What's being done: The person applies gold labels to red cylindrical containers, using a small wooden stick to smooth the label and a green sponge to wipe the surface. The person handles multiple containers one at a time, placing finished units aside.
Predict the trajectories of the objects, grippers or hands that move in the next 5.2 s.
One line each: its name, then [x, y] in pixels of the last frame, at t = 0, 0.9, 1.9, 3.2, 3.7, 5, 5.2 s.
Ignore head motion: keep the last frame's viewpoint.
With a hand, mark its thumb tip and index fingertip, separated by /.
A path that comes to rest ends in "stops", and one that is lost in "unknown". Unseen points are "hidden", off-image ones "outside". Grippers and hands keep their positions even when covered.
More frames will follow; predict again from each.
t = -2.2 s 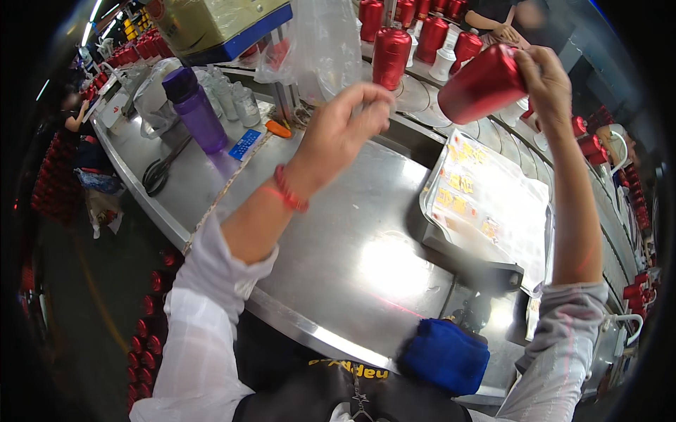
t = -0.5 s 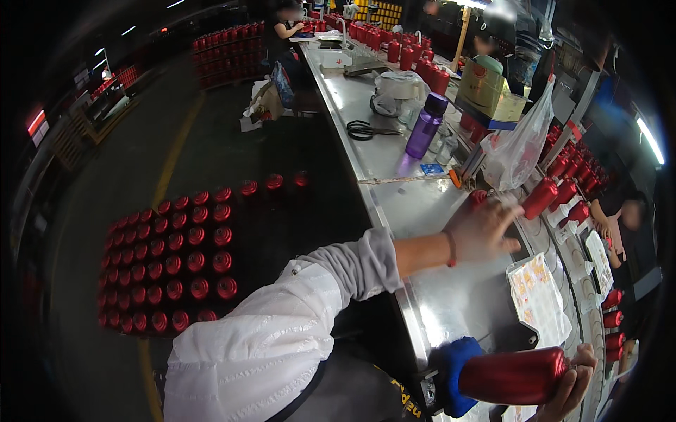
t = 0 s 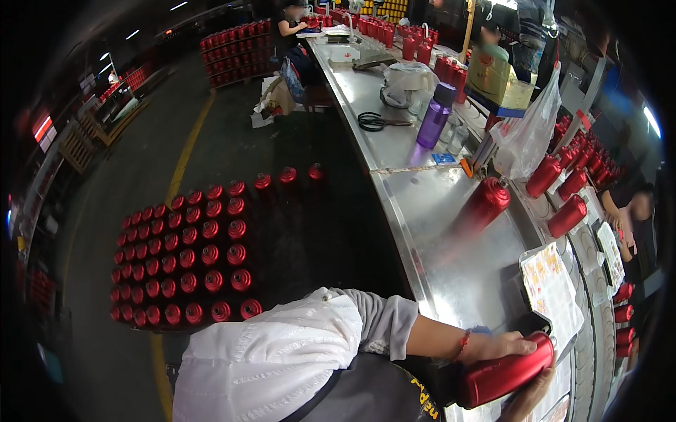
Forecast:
red metallic bottle: [507, 371] [502, 354] [507, 349] [502, 355] [507, 352] [499, 355] [499, 355]
left hand: [535, 346]/[528, 353] [534, 330]/[527, 346] [472, 371]/[516, 334] [470, 372]/[514, 336] [479, 364]/[515, 328] [557, 318]/[557, 325] [555, 319]/[556, 327]
right hand: [552, 371]/[548, 351] [524, 368]/[527, 354] [524, 380]/[538, 364] [546, 314]/[547, 312] [557, 314]/[558, 315] [538, 351]/[548, 345] [535, 352]/[548, 342]

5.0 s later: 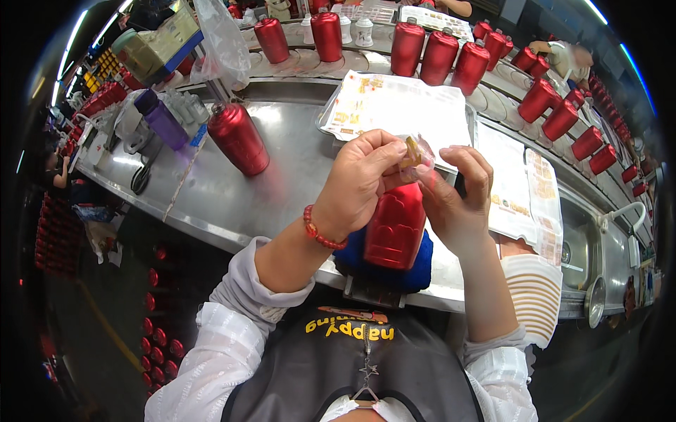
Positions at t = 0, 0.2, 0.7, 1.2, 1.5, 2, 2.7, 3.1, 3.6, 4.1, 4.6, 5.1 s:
red metallic bottle: [395, 224] [395, 224] [395, 224] [395, 224] [395, 224] [395, 224] [395, 224] [395, 224] [395, 224] [395, 224] [355, 184] [360, 180]
gold character decal label: [414, 153] [415, 154] [414, 163] [417, 167] [417, 169] [415, 182] [440, 174] [444, 181] [449, 166] [491, 188] [542, 350] hidden
left hand: [396, 141]/[408, 145] [396, 146]/[410, 148] [396, 146]/[405, 154] [398, 155]/[410, 163] [397, 156]/[405, 161] [384, 181]/[389, 177] [437, 174]/[437, 173] [440, 176]/[434, 168] [441, 163]/[438, 165] [440, 176]/[442, 160] [329, 166]/[336, 154] [328, 174]/[333, 160]
right hand: [427, 184]/[423, 174] [425, 187]/[419, 173] [427, 189]/[428, 183] [421, 191]/[422, 191] [422, 194]/[429, 194] [452, 174]/[455, 176] [472, 158]/[467, 151] [462, 159]/[469, 160] [475, 157]/[466, 157] [512, 197]/[514, 197] [547, 352]/[543, 355] [543, 359]/[547, 361]

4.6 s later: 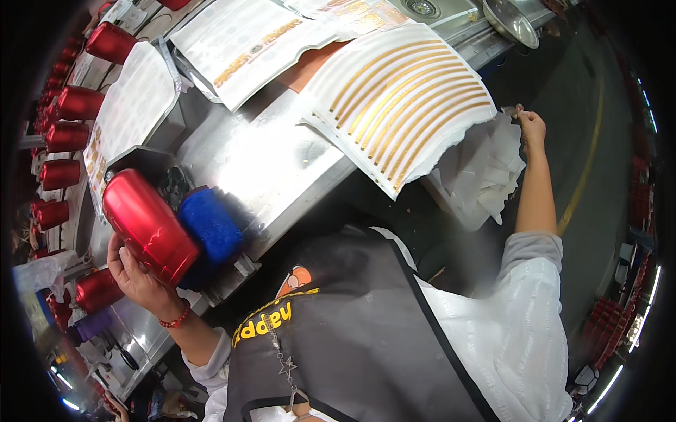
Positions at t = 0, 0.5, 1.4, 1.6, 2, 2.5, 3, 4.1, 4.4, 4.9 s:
gold character decal label: [98, 139] [98, 139] [98, 139] [98, 139] [105, 128] [104, 123] [99, 129] [60, 191] [55, 233] [94, 140]
left hand: [120, 251]/[117, 234] [124, 258]/[122, 237] [164, 267]/[165, 240] [167, 266]/[163, 243] [165, 263]/[166, 239] [173, 258]/[161, 238] [172, 256]/[162, 237] [96, 240]/[77, 230] [65, 194]/[71, 186] [75, 203]/[70, 184]
right hand: [518, 109]/[518, 113] [522, 114]/[529, 112] [116, 95]/[111, 107] [124, 84]/[126, 92] [105, 128]/[101, 120] [102, 123]/[102, 122] [98, 118]/[96, 115] [64, 159]/[71, 145] [58, 192]/[69, 173] [105, 109]/[110, 96]

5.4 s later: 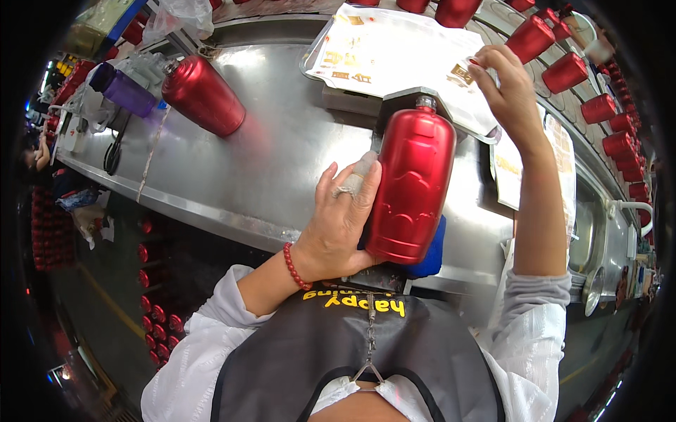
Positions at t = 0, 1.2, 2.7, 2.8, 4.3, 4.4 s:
gold character decal label: [462, 73] [424, 178] [423, 175] stops
left hand: [393, 249]/[378, 161] [407, 179]/[379, 120] [415, 193]/[380, 125] stops
right hand: [471, 67]/[482, 67] [433, 133]/[448, 138] [431, 134]/[447, 136] [431, 134]/[446, 137] [435, 127]/[446, 132] [435, 127]/[447, 133]

